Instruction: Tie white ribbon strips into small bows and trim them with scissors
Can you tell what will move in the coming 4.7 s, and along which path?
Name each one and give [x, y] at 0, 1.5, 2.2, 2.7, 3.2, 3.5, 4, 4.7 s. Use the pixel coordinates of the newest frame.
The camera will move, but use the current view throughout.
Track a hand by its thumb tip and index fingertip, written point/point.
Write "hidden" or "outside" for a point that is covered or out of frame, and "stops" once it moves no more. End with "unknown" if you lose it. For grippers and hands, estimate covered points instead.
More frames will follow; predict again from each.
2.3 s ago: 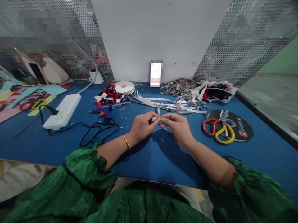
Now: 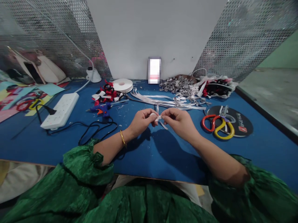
left hand: [159, 115]/[160, 119] [159, 114]/[158, 119] [157, 111]/[156, 117] [158, 118]/[162, 111] [160, 115]/[159, 112] [157, 115]/[155, 112] [159, 112]/[160, 115] [156, 111]/[154, 115]
right hand: [163, 117]/[161, 119] [161, 117]/[162, 118] [161, 115]/[160, 114] [162, 116]/[159, 118] [159, 122]/[157, 119] [161, 118]/[158, 120] [160, 116]/[162, 116] [160, 121]/[161, 126]

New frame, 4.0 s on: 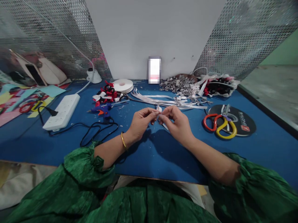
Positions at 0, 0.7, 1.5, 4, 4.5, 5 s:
small white ribbon bow: [159, 112] [157, 115] [157, 115] [159, 106] [160, 117] [161, 122]
left hand: [160, 113]/[160, 115] [156, 112]/[155, 115] [156, 112]/[155, 115] [159, 105]/[157, 110] [161, 114]/[159, 119] [161, 116]/[158, 122]
right hand: [161, 116]/[163, 116] [161, 121]/[162, 127] unknown

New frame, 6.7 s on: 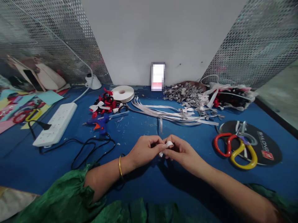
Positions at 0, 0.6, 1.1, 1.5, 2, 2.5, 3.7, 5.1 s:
right hand: [162, 150]/[168, 149] [162, 151]/[169, 147] [159, 152]/[163, 161] [160, 157]/[161, 155] [160, 155]/[162, 160] [163, 155]/[163, 162] [159, 151]/[162, 164] [159, 150]/[161, 162]

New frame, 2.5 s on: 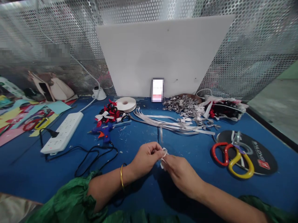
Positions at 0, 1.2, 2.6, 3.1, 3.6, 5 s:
left hand: [168, 152]/[163, 157] [170, 152]/[164, 157] [168, 150]/[162, 154] [168, 155]/[161, 158] [167, 152]/[160, 156] [163, 151]/[161, 148]
right hand: [163, 162]/[164, 170] [160, 158]/[163, 172] [160, 156]/[162, 170] [163, 165]/[162, 172] [162, 162]/[164, 170] [168, 152]/[172, 157]

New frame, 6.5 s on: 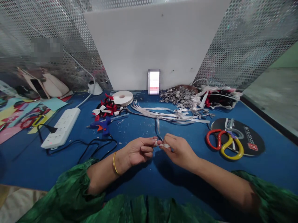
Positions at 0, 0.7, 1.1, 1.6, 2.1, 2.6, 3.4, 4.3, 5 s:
small white ribbon bow: [162, 144] [163, 143] [164, 149] [163, 160] [160, 147] [160, 146] [161, 146] [161, 141] [161, 137]
left hand: [156, 142]/[156, 140] [160, 141]/[159, 140] [162, 145]/[161, 143] [161, 158]/[161, 152] [161, 140]/[161, 141] [158, 137]/[160, 137] [160, 139]/[162, 137] [158, 134]/[158, 132] [158, 136]/[157, 136]
right hand: [163, 145]/[169, 151] [159, 146]/[161, 139] [157, 152]/[161, 151] [158, 164]/[161, 163] [157, 150]/[159, 150] [159, 152]/[159, 147] [162, 152]/[160, 148] [161, 140]/[162, 141] [169, 131]/[165, 132]

